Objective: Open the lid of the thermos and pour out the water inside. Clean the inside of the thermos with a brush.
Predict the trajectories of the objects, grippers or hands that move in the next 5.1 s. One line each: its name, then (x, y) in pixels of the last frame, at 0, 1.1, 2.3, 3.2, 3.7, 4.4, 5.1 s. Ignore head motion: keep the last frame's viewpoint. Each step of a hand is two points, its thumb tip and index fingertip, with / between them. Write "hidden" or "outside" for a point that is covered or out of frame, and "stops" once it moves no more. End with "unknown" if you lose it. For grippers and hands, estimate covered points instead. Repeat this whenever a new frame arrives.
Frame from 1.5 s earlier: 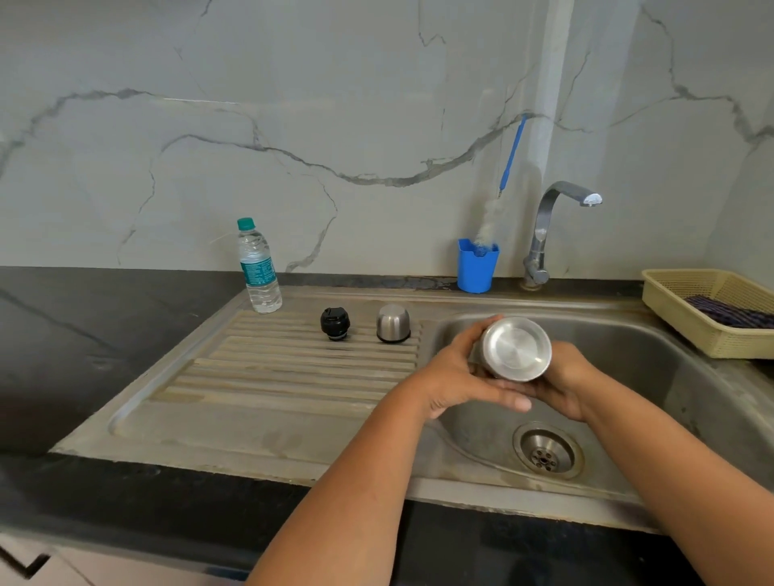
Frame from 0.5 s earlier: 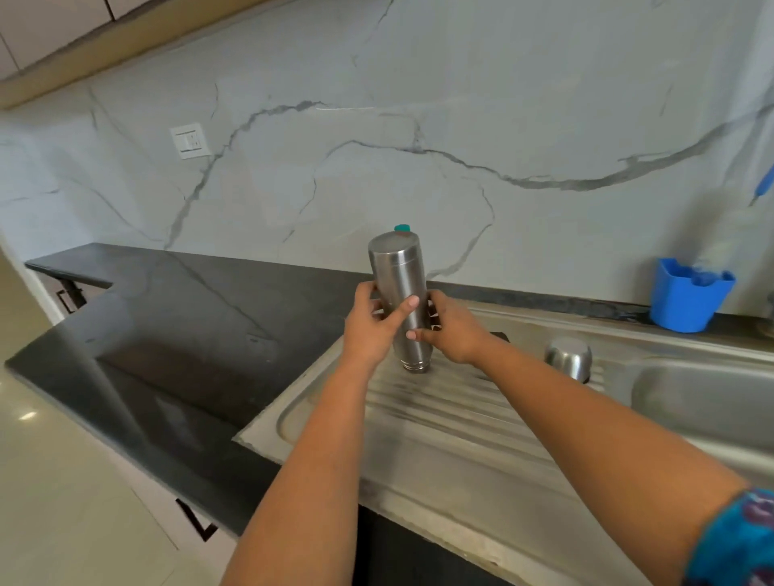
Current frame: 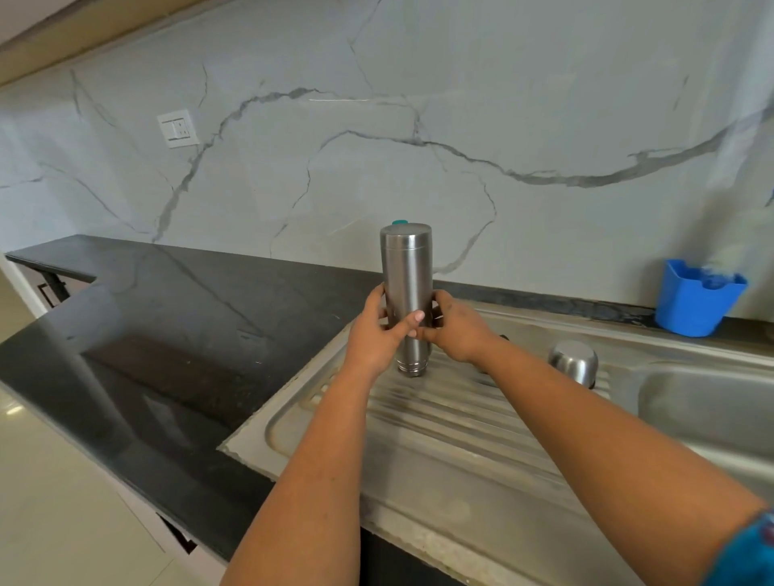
stainless steel thermos: (409, 297) (409, 298) (409, 298) (409, 298) (409, 298) (423, 267) (585, 271)
blue and white bottle brush: (752, 224) (752, 224) (746, 208) outside (752, 396) (741, 387) outside
left hand: (422, 313)/(392, 284) (697, 327)/(663, 312) (740, 384)/(723, 359) (650, 342)/(632, 330) (445, 340)/(375, 330) (464, 283)/(425, 277) (620, 235)/(610, 276)
right hand: (407, 330)/(422, 299) outside outside/(755, 144) outside outside/(745, 409) outside outside

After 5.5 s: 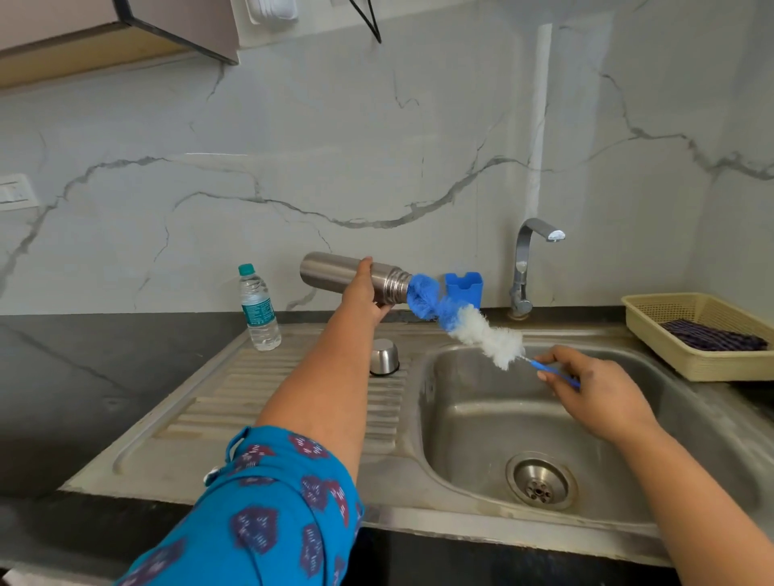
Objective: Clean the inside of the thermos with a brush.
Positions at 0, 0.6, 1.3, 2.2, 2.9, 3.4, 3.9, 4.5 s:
stainless steel thermos: (356, 278) (371, 270) (409, 297) (409, 294) (456, 280) (485, 268) (486, 276) (478, 272)
blue and white bottle brush: (505, 348) (462, 341) (454, 340) (448, 350) (478, 335) (516, 324) (508, 326) (518, 322)
left hand: (378, 253)/(374, 280) (399, 261)/(390, 282) (431, 294)/(418, 308) (427, 304)/(426, 306) (472, 305)/(457, 307) (518, 297)/(494, 294) (507, 299)/(493, 300) (511, 297)/(488, 294)
right hand: (543, 371)/(539, 362) (489, 362)/(499, 372) (471, 358)/(478, 363) (466, 368)/(459, 386) (491, 350)/(477, 370) (532, 340)/(521, 361) (520, 347)/(510, 370) (526, 342)/(529, 357)

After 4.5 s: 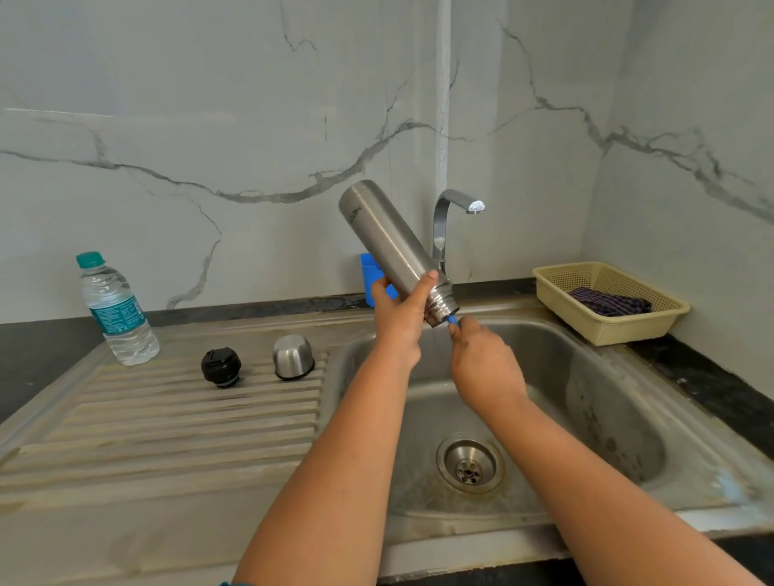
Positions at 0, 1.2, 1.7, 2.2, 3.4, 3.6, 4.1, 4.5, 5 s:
stainless steel thermos: (397, 250) (376, 244) (400, 243) (388, 248) (356, 265) (349, 262) (313, 264) (297, 232) (289, 218)
blue and white bottle brush: (443, 304) (418, 311) (440, 312) (423, 316) (410, 328) (417, 323) (409, 306) (405, 310) (401, 310)
left hand: (435, 277)/(409, 274) (404, 278)/(390, 273) (434, 281)/(417, 269) (414, 273)/(410, 276) (378, 272)/(373, 280) (381, 272)/(364, 280) (350, 259)/(333, 274) (341, 237)/(305, 250) (325, 226)/(291, 241)
right hand: (453, 326)/(456, 341) (434, 338)/(427, 363) (457, 324)/(453, 347) (435, 332)/(434, 356) (432, 333)/(431, 358) (436, 334)/(445, 356) (438, 322)/(457, 342) (432, 318)/(441, 351) (424, 317)/(443, 351)

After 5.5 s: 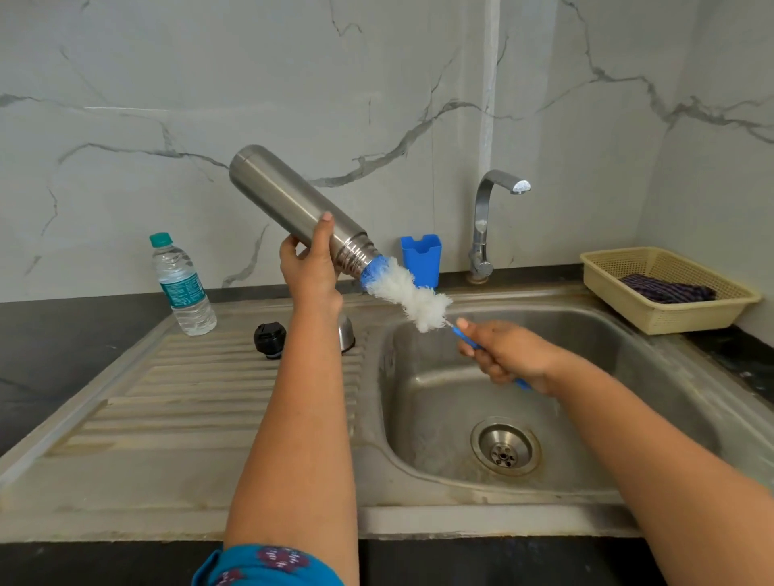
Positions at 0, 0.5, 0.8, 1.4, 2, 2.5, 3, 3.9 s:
stainless steel thermos: (302, 211) (305, 209) (287, 238) (301, 221) (271, 219) (282, 204) (276, 219) (279, 209)
blue and white bottle brush: (431, 312) (451, 310) (439, 293) (448, 296) (437, 282) (436, 295) (439, 300) (440, 314)
left hand: (330, 218)/(315, 231) (341, 223)/(315, 232) (329, 227)/(296, 250) (336, 220)/(308, 237) (310, 214)/(282, 235) (320, 211)/(284, 223) (311, 214)/(282, 235) (299, 212)/(288, 225)
right hand: (460, 318)/(473, 352) (488, 319)/(470, 345) (482, 301)/(493, 316) (476, 318)/(490, 327) (481, 306)/(494, 309) (468, 313)/(482, 332) (468, 330)/(485, 331) (480, 326)/(492, 355)

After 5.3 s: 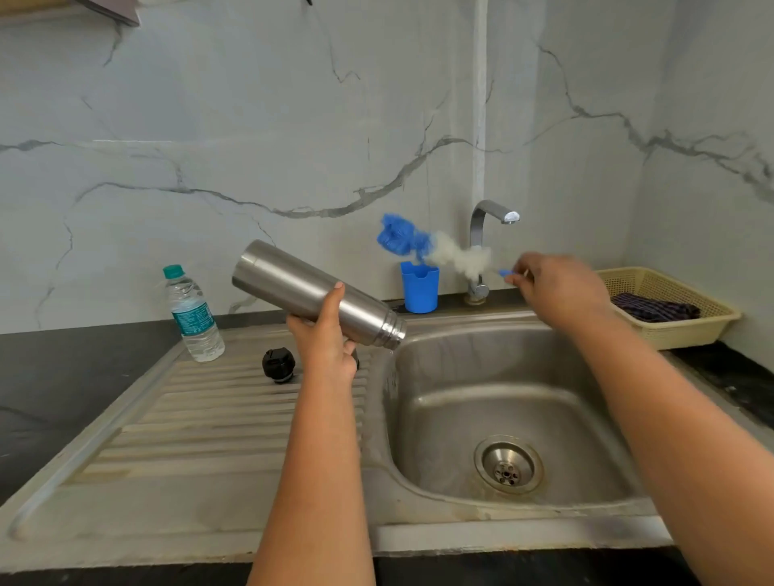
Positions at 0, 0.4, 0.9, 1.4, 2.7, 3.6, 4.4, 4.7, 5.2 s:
stainless steel thermos: (318, 295) (331, 304) (332, 306) (332, 306) (302, 318) (293, 305) (323, 298) (341, 298) (282, 312)
blue and white bottle brush: (476, 262) (455, 226) (429, 235) (429, 233) (431, 341) (447, 334) (455, 330) (460, 331) (471, 337)
left hand: (346, 287)/(314, 294) (351, 301)/(325, 302) (342, 298)/(315, 304) (343, 297)/(318, 305) (323, 305)/(295, 315) (290, 288)/(284, 304) (326, 284)/(311, 296) (353, 286)/(334, 293) (310, 295)/(283, 306)
right hand: (511, 268)/(520, 272) (497, 206)/(489, 213) (439, 219)/(440, 218) (443, 218)/(446, 219) (454, 363)/(459, 373) (477, 360)/(479, 370) (480, 357)/(478, 370) (483, 355)/(478, 364) (495, 364)/(495, 378)

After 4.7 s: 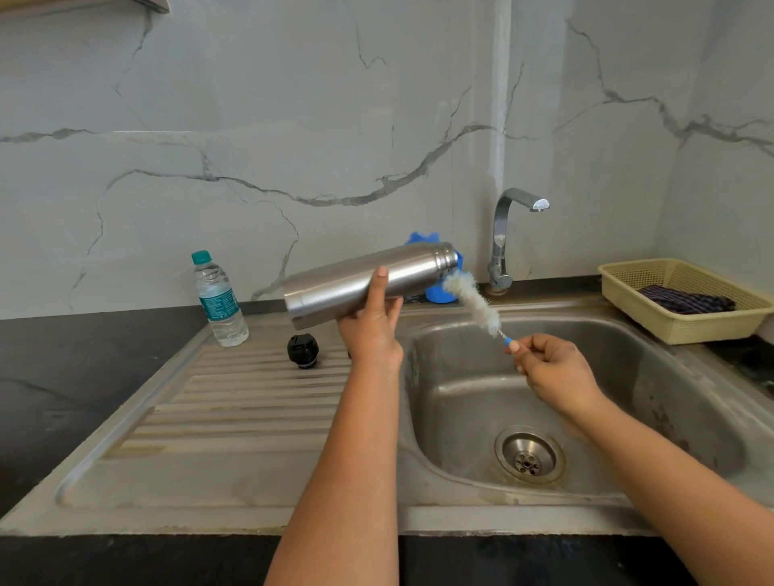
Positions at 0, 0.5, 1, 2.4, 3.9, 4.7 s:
stainless steel thermos: (369, 284) (311, 297) (317, 298) (356, 300) (407, 310) (353, 308)
blue and white bottle brush: (487, 319) (498, 325) (478, 339) (480, 219) (499, 299) (496, 378)
left hand: (382, 272)/(361, 279) (338, 281)/(311, 291) (345, 286)/(314, 289) (337, 291)/(341, 300) (399, 292)/(385, 290) (345, 290)/(349, 297)
right hand: (512, 343)/(506, 352) (523, 352)/(523, 366) (502, 361)/(508, 375) (517, 202)/(513, 204) (530, 331)/(517, 322) (528, 399)/(513, 392)

